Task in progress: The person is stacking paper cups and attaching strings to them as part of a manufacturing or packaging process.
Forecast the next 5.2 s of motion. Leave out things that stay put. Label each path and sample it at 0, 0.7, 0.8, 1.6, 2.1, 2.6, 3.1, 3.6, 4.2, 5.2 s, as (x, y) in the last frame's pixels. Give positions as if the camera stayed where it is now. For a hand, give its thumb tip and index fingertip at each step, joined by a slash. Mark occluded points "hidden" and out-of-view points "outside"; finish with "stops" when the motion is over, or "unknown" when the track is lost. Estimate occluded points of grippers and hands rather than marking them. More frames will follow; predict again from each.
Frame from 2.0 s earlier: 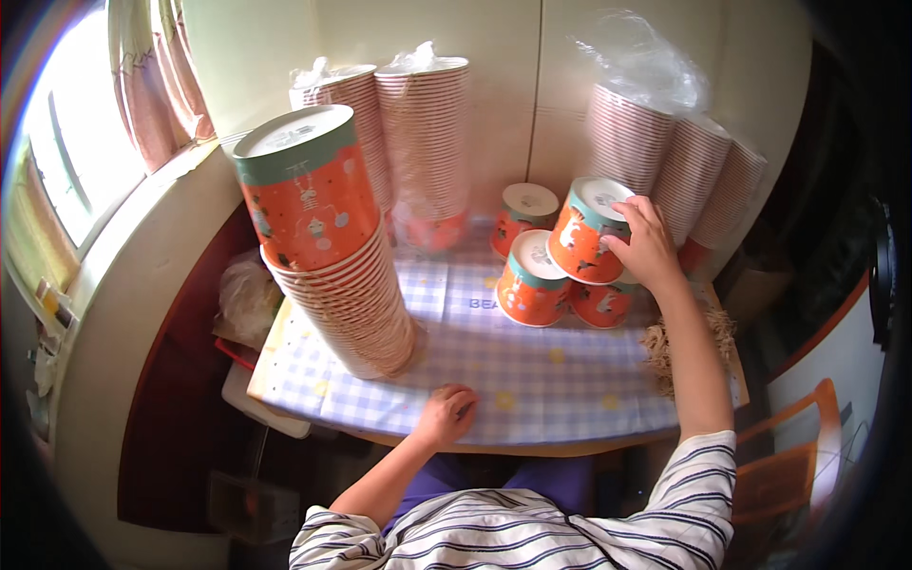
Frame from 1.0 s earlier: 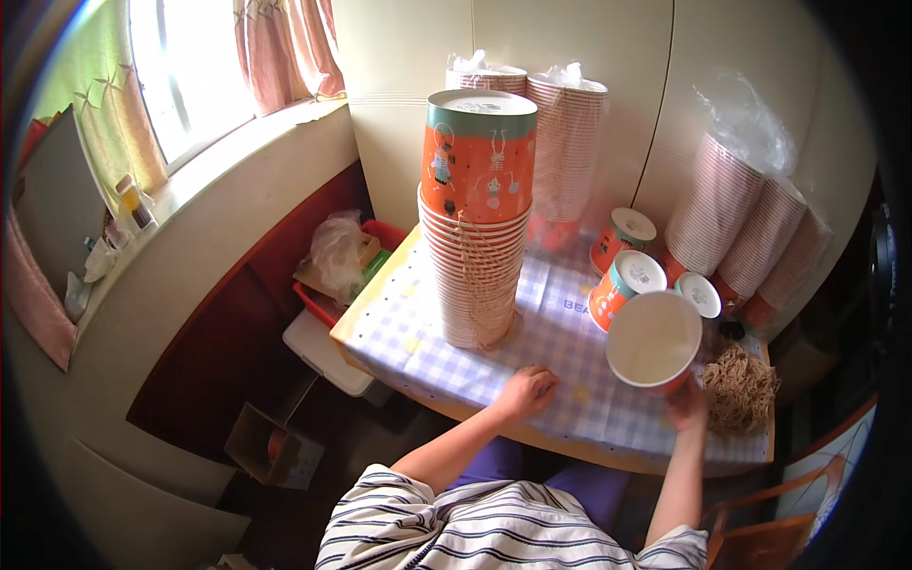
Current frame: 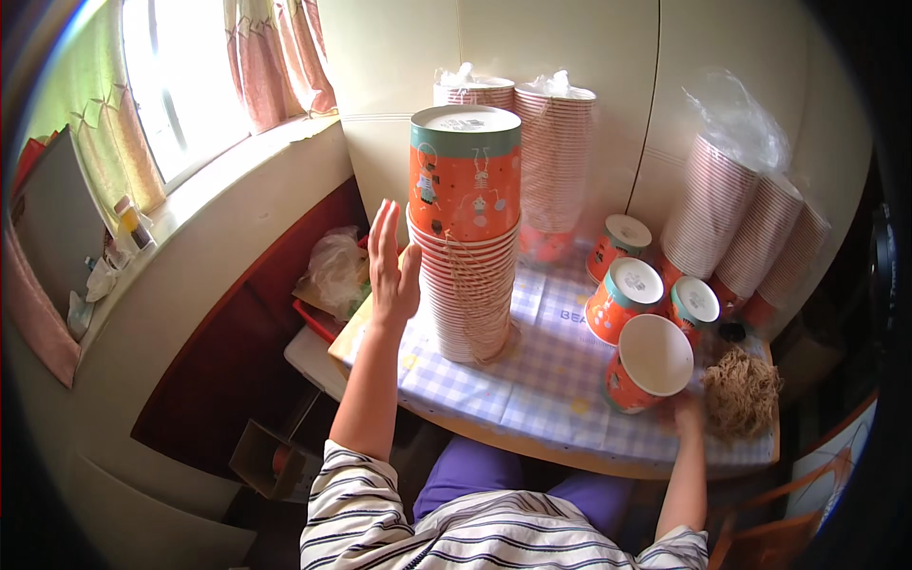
orange paper cup with teal band: (650, 363) (650, 363) (650, 363) (650, 363) (650, 363) (650, 363) (650, 363) (657, 359) (632, 366) (621, 372)
left hand: (420, 243)/(394, 205) (413, 199)/(417, 175) (414, 202)/(416, 178) (421, 230)/(412, 204) (418, 240)/(406, 213) (414, 240)/(408, 214) (421, 311)/(411, 287) (588, 381)/(585, 357) (580, 351)/(586, 337) (593, 344)/(588, 343)
right hand: (674, 389)/(668, 392) (512, 194)/(520, 172) (510, 197)/(517, 175) (498, 233)/(523, 201) (494, 306)/(503, 279) (495, 308)/(503, 291) (607, 355)/(615, 348) (683, 363)/(691, 352) (658, 376)/(658, 365) (650, 372)/(645, 363)

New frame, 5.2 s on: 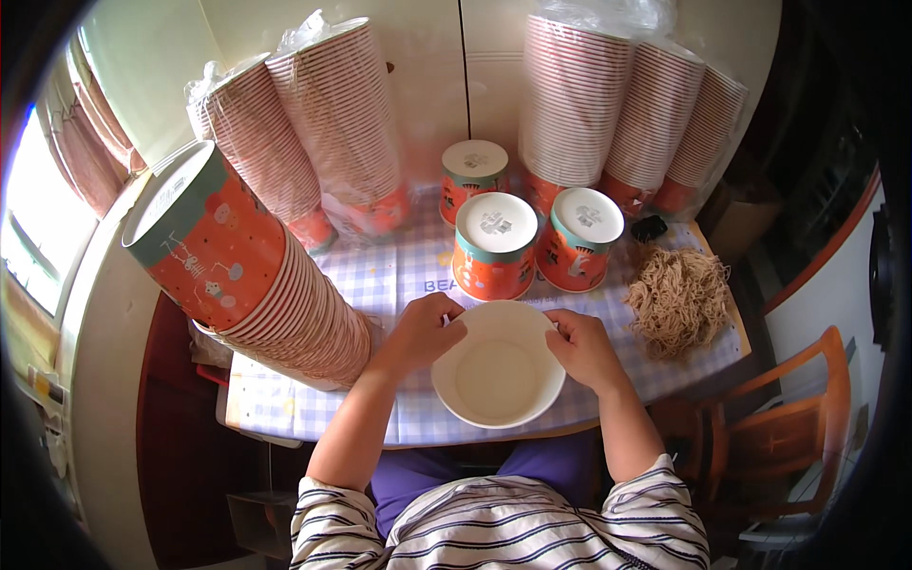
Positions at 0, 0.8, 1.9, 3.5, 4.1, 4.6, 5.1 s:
orange paper cup with teal band: (499, 363) (508, 350) (508, 350) (501, 341) stops
piece of tan twine: hidden hidden hidden hidden hidden (684, 236) (654, 236)
left hand: (462, 324)/(459, 321) (465, 311)/(458, 312) (464, 279)/(452, 305) (432, 364)/(434, 364) (431, 364)/(433, 364) (432, 363)/(433, 365) (441, 364)/(444, 356)
right hand: (549, 331)/(541, 319) (548, 317)/(537, 305) (542, 309)/(532, 298) (644, 309)/(649, 313) (652, 315)/(653, 317) (696, 214)/(692, 219) (682, 225)/(671, 231)

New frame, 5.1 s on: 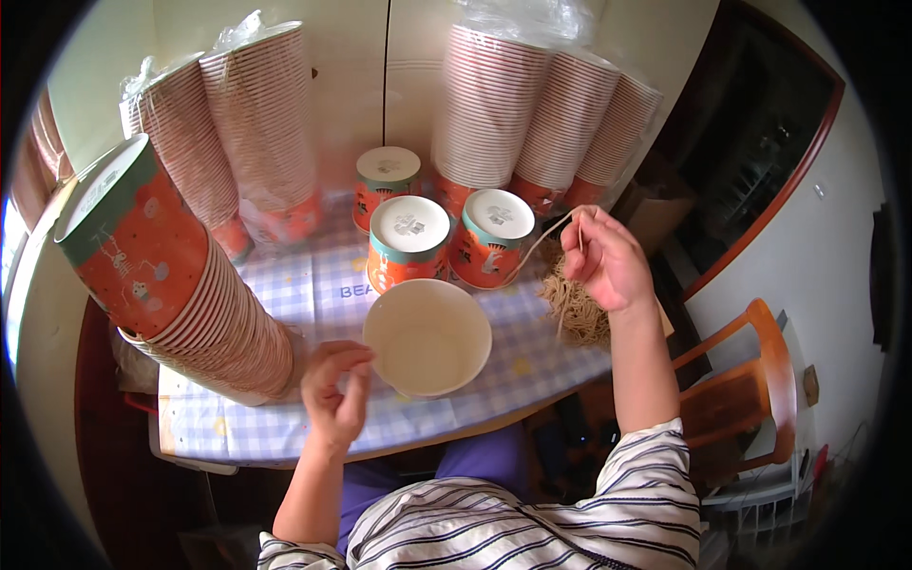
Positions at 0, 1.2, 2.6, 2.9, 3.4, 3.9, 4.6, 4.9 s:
piece of tan twine: (561, 224) (472, 387) (451, 379) (451, 388) (453, 407) (427, 404) (377, 300) (379, 301)
left hand: (363, 364)/(365, 356) (474, 369)/(483, 389) (443, 380)/(452, 391) (444, 395)/(448, 397) (448, 419)/(448, 412) (413, 416)/(425, 402) (364, 305)/(366, 297) (365, 308)/(369, 303)
right hand: (588, 212)/(578, 217) (487, 391)/(464, 330) (460, 379)/(458, 371) (464, 392)/(459, 384) (463, 408)/(464, 400) (441, 409)/(442, 400) (393, 310)/(396, 309) (392, 310)/(396, 308)

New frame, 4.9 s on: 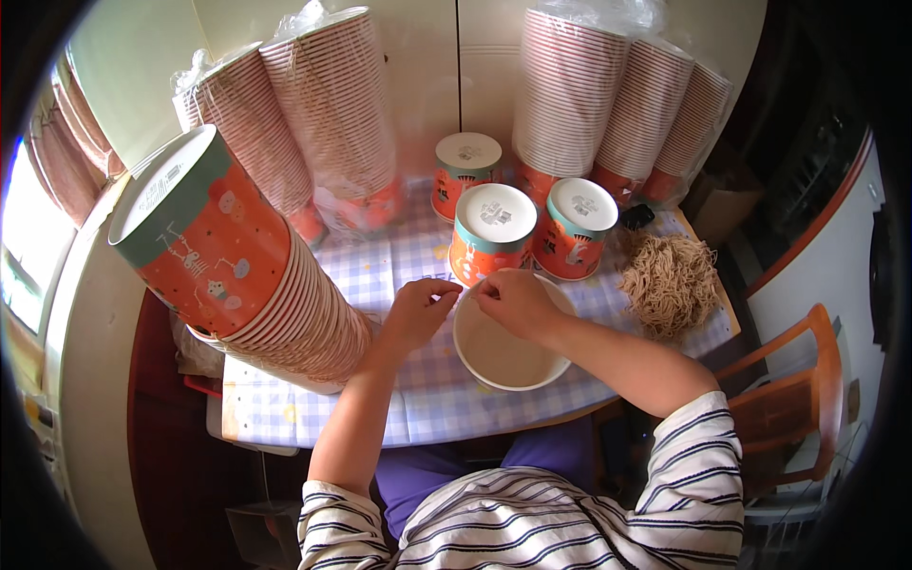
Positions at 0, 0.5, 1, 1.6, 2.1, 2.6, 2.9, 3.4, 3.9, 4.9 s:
orange paper cup with teal band: (512, 339) (514, 339) (510, 341) (520, 322) (516, 321) (516, 321) (516, 321) (510, 322) (497, 317) (482, 315)
piece of tan twine: (467, 289) (466, 293) (449, 357) (500, 372) (476, 382) stops
left hand: (452, 296)/(456, 291) (462, 302)/(467, 302) (429, 338)/(436, 343) (446, 392)/(457, 394) (467, 404)/(475, 406) (474, 412)/(478, 404) (470, 414)/(471, 397) (471, 401)/(480, 380) (477, 395)/(473, 392) (475, 390)/(476, 391)
right hand: (481, 299)/(485, 297) (474, 300)/(476, 300) (502, 373)/(504, 345) (511, 401)/(510, 396) (485, 417)/(488, 414) (481, 407)/(486, 397) (485, 403)/(491, 398) (482, 409)/(486, 405) (493, 391)/(493, 383) (481, 387)/(471, 381)

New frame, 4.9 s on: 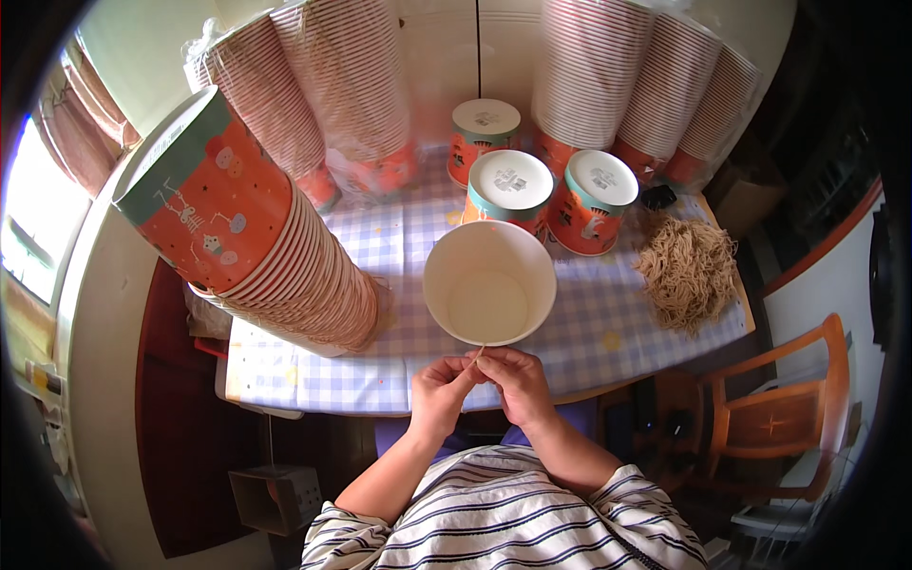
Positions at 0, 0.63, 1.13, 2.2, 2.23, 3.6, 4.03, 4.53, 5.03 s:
left hand: (477, 361)/(478, 362) (477, 371)/(471, 359) (474, 365)/(471, 355) (465, 360)/(466, 356) (465, 359)/(467, 356) (461, 353)/(470, 354) (454, 355)/(467, 356) (461, 355)/(468, 360) (465, 359)/(469, 364)

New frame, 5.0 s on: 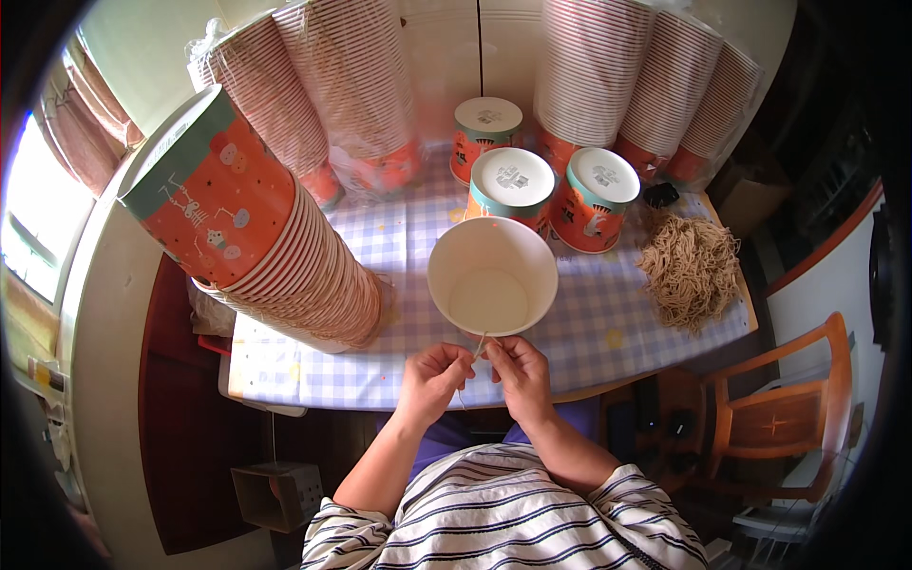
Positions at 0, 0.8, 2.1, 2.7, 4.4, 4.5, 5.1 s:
piece of tan twine: (477, 351) (483, 352) (488, 370) stops
left hand: (467, 355)/(471, 360) (475, 371)/(480, 374) (479, 386)/(474, 377) (487, 343)/(503, 318) stops
right hand: (491, 346)/(486, 345) (484, 365)/(481, 362) (490, 335)/(483, 332) (493, 342)/(484, 344) (488, 348)/(481, 345) stops

